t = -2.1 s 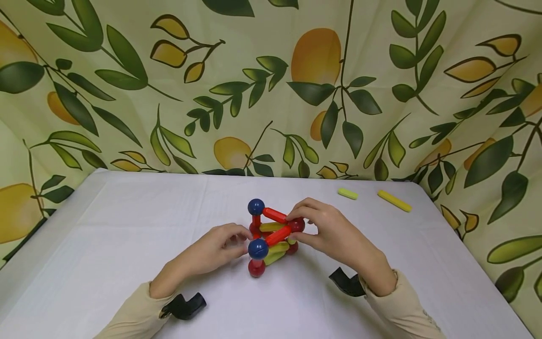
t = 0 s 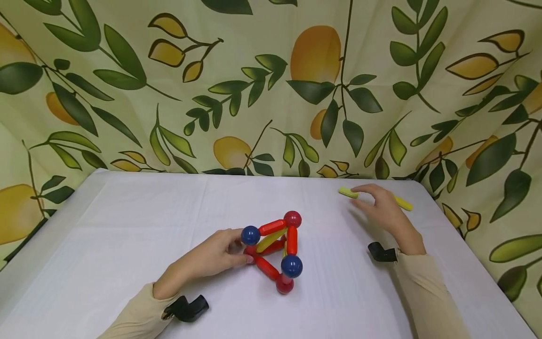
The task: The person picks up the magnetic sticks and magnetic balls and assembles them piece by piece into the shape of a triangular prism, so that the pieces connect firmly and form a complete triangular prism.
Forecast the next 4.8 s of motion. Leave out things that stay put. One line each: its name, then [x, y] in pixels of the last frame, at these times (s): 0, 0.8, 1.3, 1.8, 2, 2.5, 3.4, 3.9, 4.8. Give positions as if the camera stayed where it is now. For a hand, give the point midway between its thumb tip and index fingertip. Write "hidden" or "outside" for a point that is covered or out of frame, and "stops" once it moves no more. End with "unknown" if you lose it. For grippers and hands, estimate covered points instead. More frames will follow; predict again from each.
magnetic stick and ball structure: [276, 250] [275, 251] [275, 254] [275, 254] [274, 253] [272, 250] [279, 255] [283, 247] [279, 239]
long yellow magnetic stick: [400, 202] [390, 199] [388, 207] [367, 198] [361, 196] [348, 196] [332, 196] [327, 197] [304, 224]
left hand: [257, 256] [257, 263] [256, 268] [257, 269] [256, 268] [255, 263] [258, 284] [263, 277] [260, 267]
right hand: [356, 197] [385, 197] [385, 206] [365, 197] [360, 195] [347, 194] [331, 197] [326, 199] [301, 222]

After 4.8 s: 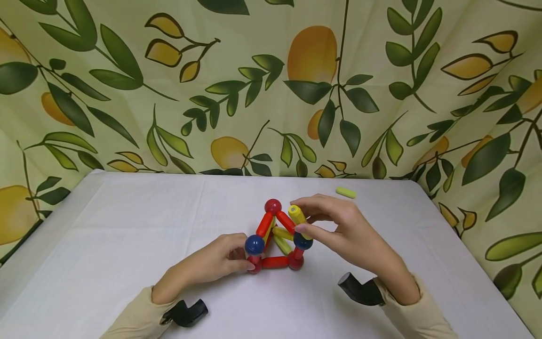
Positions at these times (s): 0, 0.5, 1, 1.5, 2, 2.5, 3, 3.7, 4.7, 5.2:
long yellow magnetic stick: [300, 221] [295, 222] [299, 218] [304, 213] [308, 217] [319, 207] [297, 231] [282, 257] [271, 256] [271, 254]
right hand: [299, 221] [290, 223] [296, 216] [301, 217] [306, 236] [311, 221] [293, 245] [278, 267] [269, 261] [272, 259]

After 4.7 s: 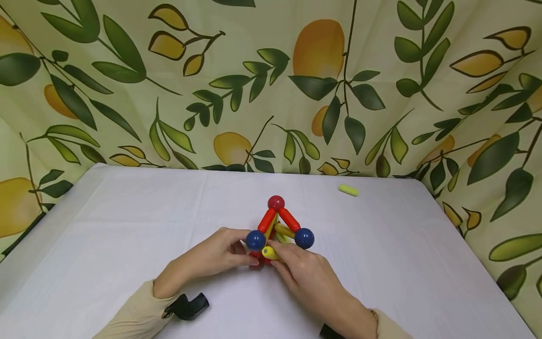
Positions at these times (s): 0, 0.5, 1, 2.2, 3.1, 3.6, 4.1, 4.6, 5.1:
right hand: [272, 258] [275, 256] [281, 253] [297, 243] [302, 231] [308, 229] [325, 206] [331, 198] [342, 194]

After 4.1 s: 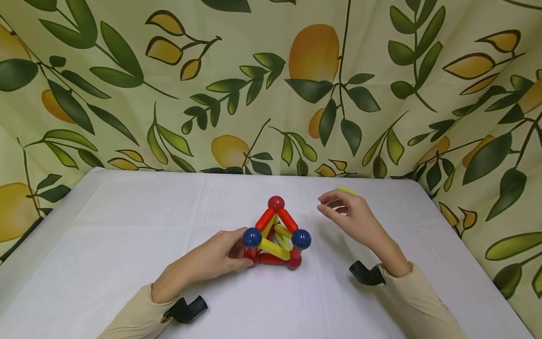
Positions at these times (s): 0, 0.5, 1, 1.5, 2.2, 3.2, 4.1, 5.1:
short light green magnetic stick: [346, 190] [345, 191] [343, 191] [342, 198] [331, 195] [313, 202] [286, 222] [273, 241]
right hand: [322, 207] [329, 199] [340, 195] [342, 200] [329, 197] [310, 205] [284, 228] [271, 249]

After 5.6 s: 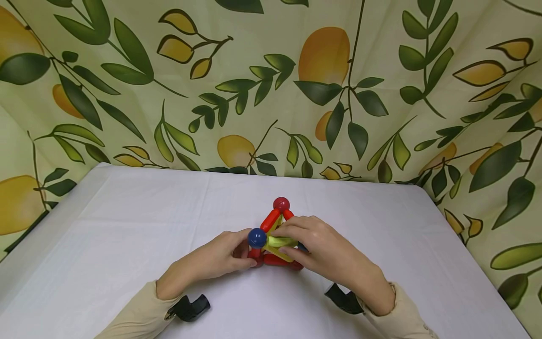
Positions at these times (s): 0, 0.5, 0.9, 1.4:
right hand: [278, 249] [280, 249] [298, 250] [295, 256]

